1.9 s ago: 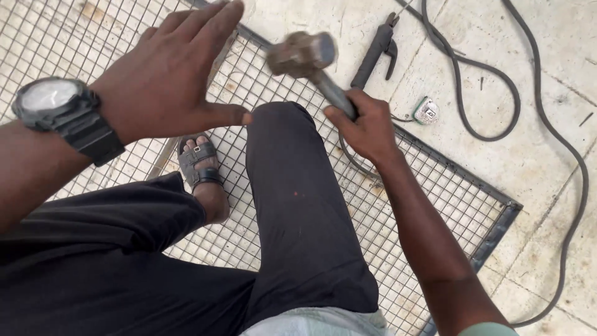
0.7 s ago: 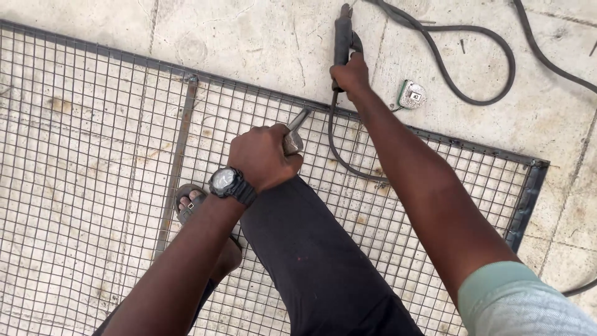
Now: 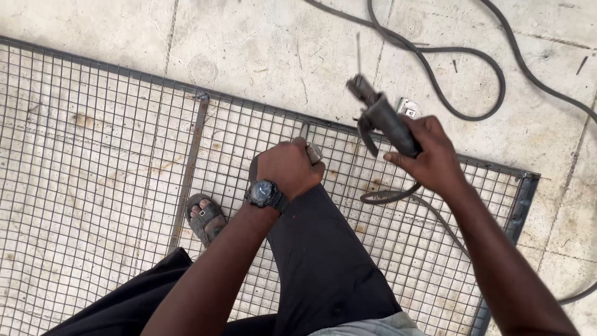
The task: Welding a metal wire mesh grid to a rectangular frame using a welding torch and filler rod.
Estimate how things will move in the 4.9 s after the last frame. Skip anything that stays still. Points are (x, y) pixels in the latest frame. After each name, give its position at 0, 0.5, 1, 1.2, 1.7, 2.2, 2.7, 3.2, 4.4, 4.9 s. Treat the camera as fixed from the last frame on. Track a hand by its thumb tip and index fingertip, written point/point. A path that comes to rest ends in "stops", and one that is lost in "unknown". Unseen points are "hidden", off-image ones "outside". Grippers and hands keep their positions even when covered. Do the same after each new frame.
small steel sledge hammer: (312, 149) (321, 156) (323, 159) (327, 161) (329, 161) (329, 161) (330, 162) (330, 161) (207, 63) (206, 59)
black welding electrode holder with rod: (386, 121) (369, 150) (354, 143) (354, 140) (355, 137) (353, 139) (361, 135) (364, 129) (311, 99) (314, 94)
left hand: (319, 164)/(301, 154) (329, 175)/(310, 163) (332, 178)/(311, 164) (335, 177)/(314, 162) (336, 178)/(316, 162) (338, 177)/(317, 162) (337, 179)/(318, 164) (336, 177)/(317, 162) (215, 76)/(201, 78) (216, 71)/(203, 76)
right hand: (385, 158)/(401, 118) (360, 176)/(377, 140) (342, 178)/(360, 131) (342, 175)/(360, 129) (345, 174)/(362, 127) (344, 174)/(361, 129) (349, 167)/(368, 125) (353, 158)/(370, 123) (300, 135)/(319, 86) (304, 131)/(319, 81)

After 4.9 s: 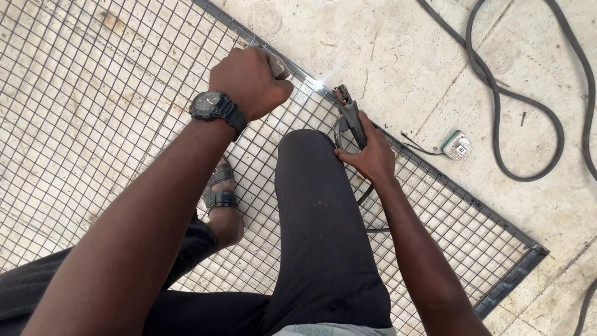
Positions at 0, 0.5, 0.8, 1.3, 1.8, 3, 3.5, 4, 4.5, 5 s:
small steel sledge hammer: (276, 66) (282, 67) (284, 65) (290, 63) (290, 56) (276, 2) (288, 14) (293, 9) stops
black welding electrode holder with rod: (353, 120) (353, 120) (353, 121) (354, 121) (355, 112) (362, 112) (350, 110) (351, 104) (348, 102) (346, 103)
left hand: (284, 84)/(265, 81) (288, 81)/(267, 80) (291, 81)/(269, 75) (295, 76)/(272, 73) (296, 72)/(276, 69) (283, 20)/(274, 3) (291, 30)/(277, 15) (292, 28)/(281, 14) (293, 25)/(280, 10) (294, 22)/(282, 8)
right hand: (334, 156)/(363, 111) (334, 156)/(363, 112) (334, 157)/(363, 112) (335, 156)/(365, 113) (338, 149)/(367, 102) (343, 153)/(375, 105) (333, 146)/(364, 100) (334, 142)/(365, 97) (333, 141)/(362, 95) (329, 140)/(359, 94)

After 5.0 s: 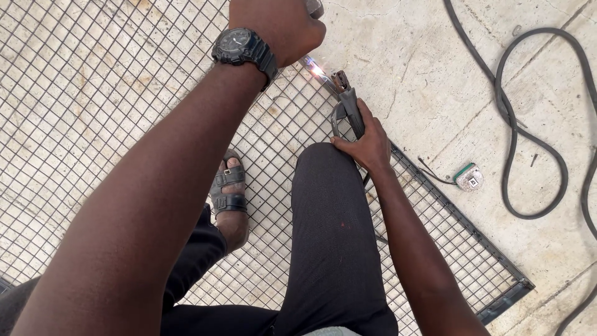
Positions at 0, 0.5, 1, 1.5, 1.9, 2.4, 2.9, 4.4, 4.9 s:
small steel sledge hammer: (314, 8) (313, 4) outside (276, 76) (292, 96) (313, 81) (331, 118) (354, 146) (341, 81)
black welding electrode holder with rod: (351, 107) (399, 103) (400, 75) (359, 75) stops
left hand: (312, 24)/(300, 8) (313, 22)/(295, 4) (310, 17)/(293, 2) (288, 101)/(270, 80) (186, 64)/(187, 49) (181, 79)/(147, 32) (206, 99)/(164, 63) (227, 85)/(189, 47) (233, 75)/(193, 32)
right hand: (330, 143)/(362, 99) (365, 111)/(392, 104) (386, 92)/(402, 82) (291, 99)/(283, 83) (283, 105)/(294, 92) (309, 108)/(322, 81) (331, 140)/(349, 124) (346, 163)/(365, 149) (339, 93)/(351, 87)

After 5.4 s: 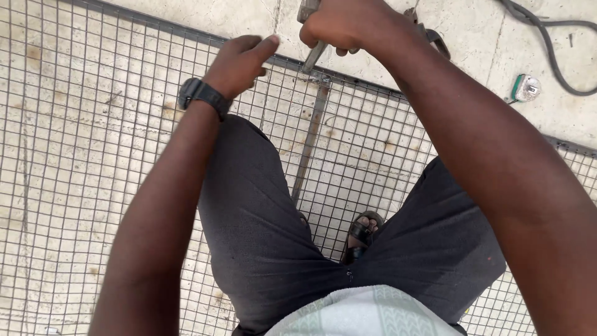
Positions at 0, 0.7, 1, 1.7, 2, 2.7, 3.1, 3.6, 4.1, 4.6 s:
small steel sledge hammer: (314, 42) (302, 52) (294, 48) (280, 37) (305, 35) (303, 42) (299, 41) (308, 37) (310, 45) (304, 65)
black welding electrode holder with rod: (424, 39) (424, 39) (424, 39) (421, 46) (417, 38) (422, 38) (423, 39) (422, 41) (421, 41) (384, 54)
left hand: (274, 41)/(257, 40) outside/(300, 3) outside/(300, 10) (282, 46)/(270, 24) (308, 52)/(296, 32) (304, 53)/(296, 27) (301, 53)/(293, 26) (309, 50)/(300, 22) (310, 57)/(300, 34) (305, 77)/(294, 57)
right hand: (316, 44)/(328, 41) (284, 10)/(295, 19) (288, 17)/(289, 20) (408, 70)/(429, 49) (416, 67)/(432, 40) (418, 65)/(438, 32) (419, 67)/(440, 34) (417, 70)/(439, 37) (416, 70)/(434, 37) (386, 81)/(399, 50)

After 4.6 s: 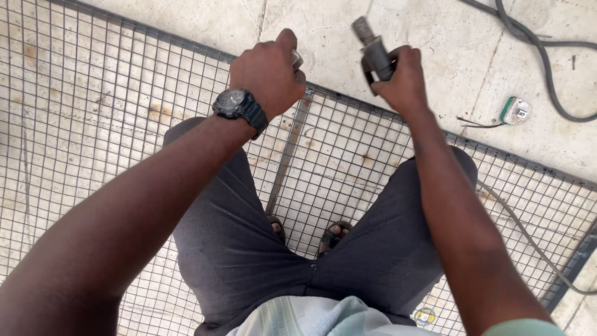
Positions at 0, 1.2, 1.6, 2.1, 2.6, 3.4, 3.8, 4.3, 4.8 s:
black welding electrode holder with rod: (378, 60) (327, 113) (331, 111) (320, 110) (308, 111) (310, 110) (311, 110) stops
left hand: (296, 72)/(287, 51) (302, 71)/(293, 48) (304, 70)/(295, 48) (304, 69)/(296, 46) (291, 69)/(280, 46) (288, 67)/(277, 45) stops
right hand: (379, 86)/(396, 57) (302, 136)/(336, 99) (304, 134)/(339, 98) (315, 133)/(336, 89) (293, 136)/(324, 94) (293, 133)/(327, 94) (293, 133)/(327, 94) stops

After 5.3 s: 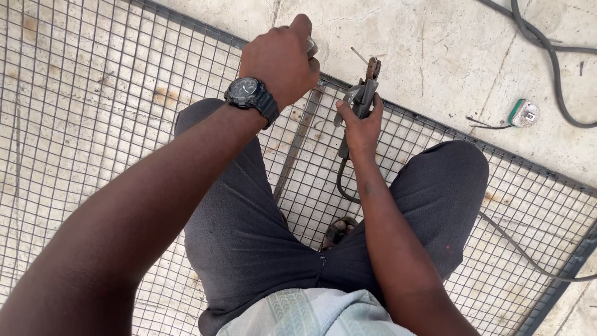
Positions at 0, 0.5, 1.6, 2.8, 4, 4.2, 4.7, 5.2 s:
small steel sledge hammer: (312, 48) (312, 49) (249, 13) (253, 7) (255, 0) (254, 0) outside (253, 4)
black welding electrode holder with rod: (363, 101) (365, 100) (370, 97) (310, 84) (310, 77) (310, 78) (308, 76) (339, 60)
left hand: (309, 59)/(300, 35) (309, 60)/(301, 35) (253, 18)/(247, 10) (253, 18)/outside (259, 19)/outside (257, 19)/outside stops
right hand: (339, 103)/(374, 93) (347, 96)/(375, 96) (354, 91)/(372, 88) (287, 112)/(319, 71) (288, 105)/(319, 64) (287, 106)/(318, 65) (285, 104)/(317, 64) (310, 81)/(349, 40)

